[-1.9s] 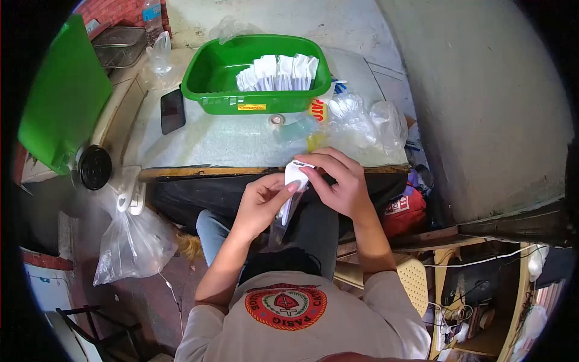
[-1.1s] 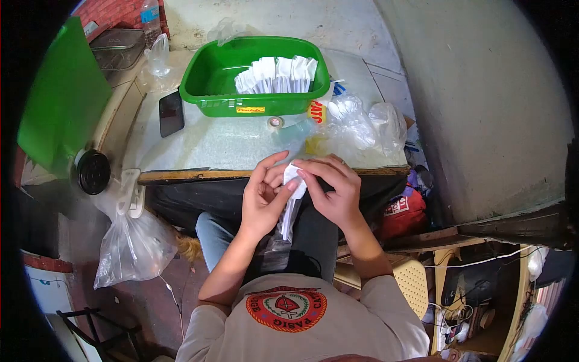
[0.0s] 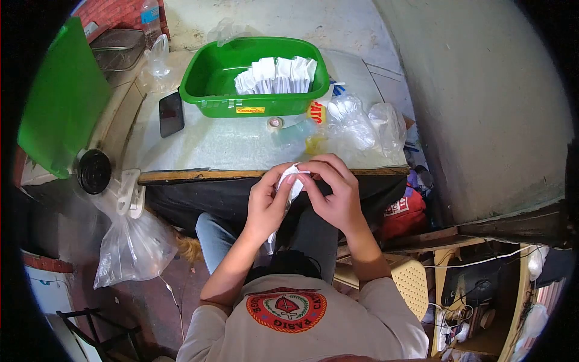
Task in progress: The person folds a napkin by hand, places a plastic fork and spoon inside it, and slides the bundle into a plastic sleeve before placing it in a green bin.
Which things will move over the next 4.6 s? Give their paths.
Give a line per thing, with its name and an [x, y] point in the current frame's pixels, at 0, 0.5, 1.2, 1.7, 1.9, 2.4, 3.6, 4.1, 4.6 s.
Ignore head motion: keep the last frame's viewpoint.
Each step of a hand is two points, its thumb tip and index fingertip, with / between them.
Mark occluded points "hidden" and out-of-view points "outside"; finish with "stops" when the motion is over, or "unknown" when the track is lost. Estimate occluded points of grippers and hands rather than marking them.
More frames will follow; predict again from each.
napkin-wrapped cutlery in a clear plastic sleeve: [286, 201] [285, 203] [285, 204] [282, 206] [292, 194] [299, 180] [311, 181] [313, 178] [318, 185]
left hand: [291, 179]/[295, 165] [292, 181]/[295, 168] [295, 187]/[296, 166] [295, 190]/[298, 175] [290, 189]/[290, 158] [292, 211]/[295, 187] [277, 203]/[293, 202] [274, 204]/[285, 200] [303, 207]/[295, 170]
right hand: [305, 176]/[305, 166] [302, 180]/[302, 171] [306, 179]/[310, 175] [302, 181]/[306, 176] [301, 176]/[303, 172] [323, 138]/[326, 132] [356, 132]/[356, 126] [361, 133]/[361, 129] [336, 172]/[336, 164]

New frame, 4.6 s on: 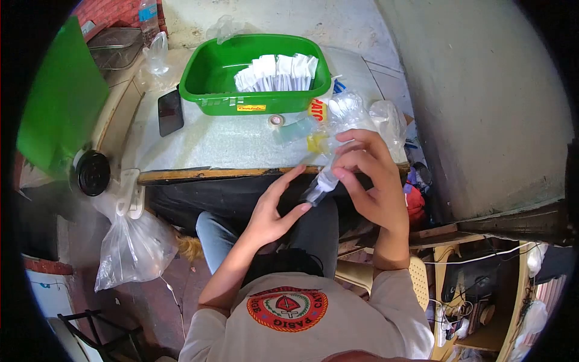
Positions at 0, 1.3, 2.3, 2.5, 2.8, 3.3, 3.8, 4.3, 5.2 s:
napkin-wrapped cutlery in a clear plastic sleeve: [324, 184] [304, 217] [302, 206] [301, 207] stops
left hand: [307, 206]/[298, 168] [322, 218]/[329, 199] [301, 190]/[297, 178] [287, 179]/[284, 177] [286, 177]/[274, 159] [290, 178]/[288, 172] [296, 180]/[295, 173] [301, 188]/[304, 181] [309, 194]/[309, 194]
right hand: [341, 170]/[342, 163] [331, 177]/[332, 174] [299, 199]/[296, 190] [298, 202]/[292, 195] [300, 204]/[295, 198] [295, 211]/[290, 203] [303, 209]/[300, 197] [302, 209]/[301, 195] [311, 213]/[310, 205]

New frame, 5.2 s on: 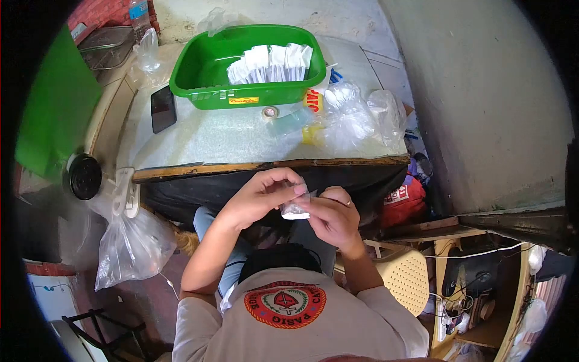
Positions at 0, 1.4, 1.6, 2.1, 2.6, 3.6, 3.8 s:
napkin-wrapped cutlery in a clear plastic sleeve: [295, 208] [296, 176] [296, 176] [297, 177] [296, 175] [278, 174] [258, 176]
left hand: [301, 190]/[302, 190] [299, 211]/[300, 199] [302, 211]/[279, 169] [304, 211]/[282, 164] [298, 210]/[277, 166] [269, 207]/[277, 196] [253, 207]/[258, 193]
right hand: [304, 209]/[302, 202] [305, 183]/[299, 177] [301, 184]/[295, 178] [302, 203]/[295, 185] [299, 197]/[296, 183] [280, 188]/[279, 175] [275, 159]/[276, 151]

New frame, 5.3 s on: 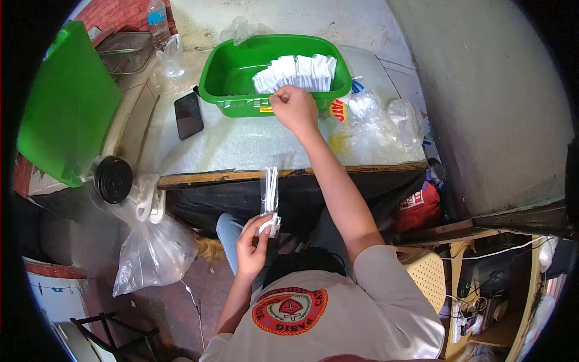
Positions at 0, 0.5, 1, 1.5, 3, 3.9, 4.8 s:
napkin-wrapped cutlery in a clear plastic sleeve: [271, 201] [273, 201] [279, 192] [327, 164] [332, 169] [333, 171] [329, 181]
left hand: [267, 229]/[269, 218] [270, 227]/[273, 216] [272, 218]/[275, 205] [313, 184]/[319, 167] [321, 186]/[325, 164] [322, 192]/[327, 167] [313, 198]/[312, 166]
right hand: [273, 98]/[277, 102] [273, 81]/[275, 89] [277, 84]/[280, 91] [336, 168]/[333, 166] [341, 175]/[333, 165] [335, 184]/[347, 166] [350, 189]/[342, 164]

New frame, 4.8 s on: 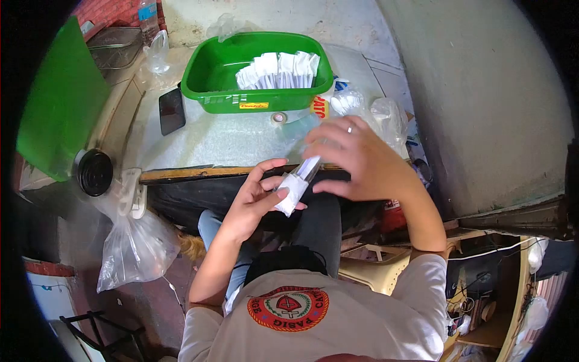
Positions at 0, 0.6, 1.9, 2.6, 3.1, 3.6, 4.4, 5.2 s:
napkin-wrapped cutlery in a clear plastic sleeve: [301, 176] [302, 187] [290, 190] [288, 195] [287, 220] [306, 89] [292, 66] [308, 69]
left hand: [285, 193]/[286, 161] [279, 193]/[293, 170] [283, 176]/[282, 165] [270, 174]/[270, 171] [288, 213]/[274, 179] [260, 226]/[243, 198] [252, 251]/[246, 237] [262, 256]/[256, 241]
right hand: [322, 184]/[313, 158] [320, 185]/[313, 174] [303, 209]/[301, 208] [318, 222]/[319, 213] [289, 207]/[286, 197] [328, 66]/[332, 59] [289, 67]/[289, 50] [372, 83]/[386, 77]

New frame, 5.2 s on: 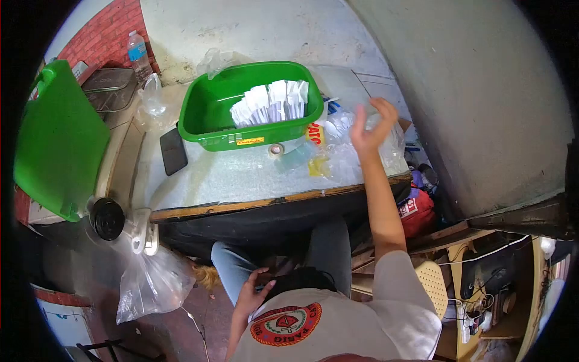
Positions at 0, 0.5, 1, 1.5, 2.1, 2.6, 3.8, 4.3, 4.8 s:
white paper napkin: hidden hidden hidden hidden hidden [334, 197] [321, 248] [322, 249] [318, 240]
left hand: [274, 283]/[267, 270] [283, 277]/[280, 269] [274, 281]/[273, 276] [276, 280]/[275, 275] [278, 282]/[277, 277] [280, 251]/[277, 243] [305, 244]/[302, 234] [306, 244]/[301, 238] [307, 243]/[310, 234]
right hand: [358, 107]/[371, 99] [365, 149]/[371, 145] [367, 149]/[372, 144] [333, 122]/[324, 116] [332, 124]/[324, 119] [341, 195]/[340, 191] [325, 235]/[327, 229] stops

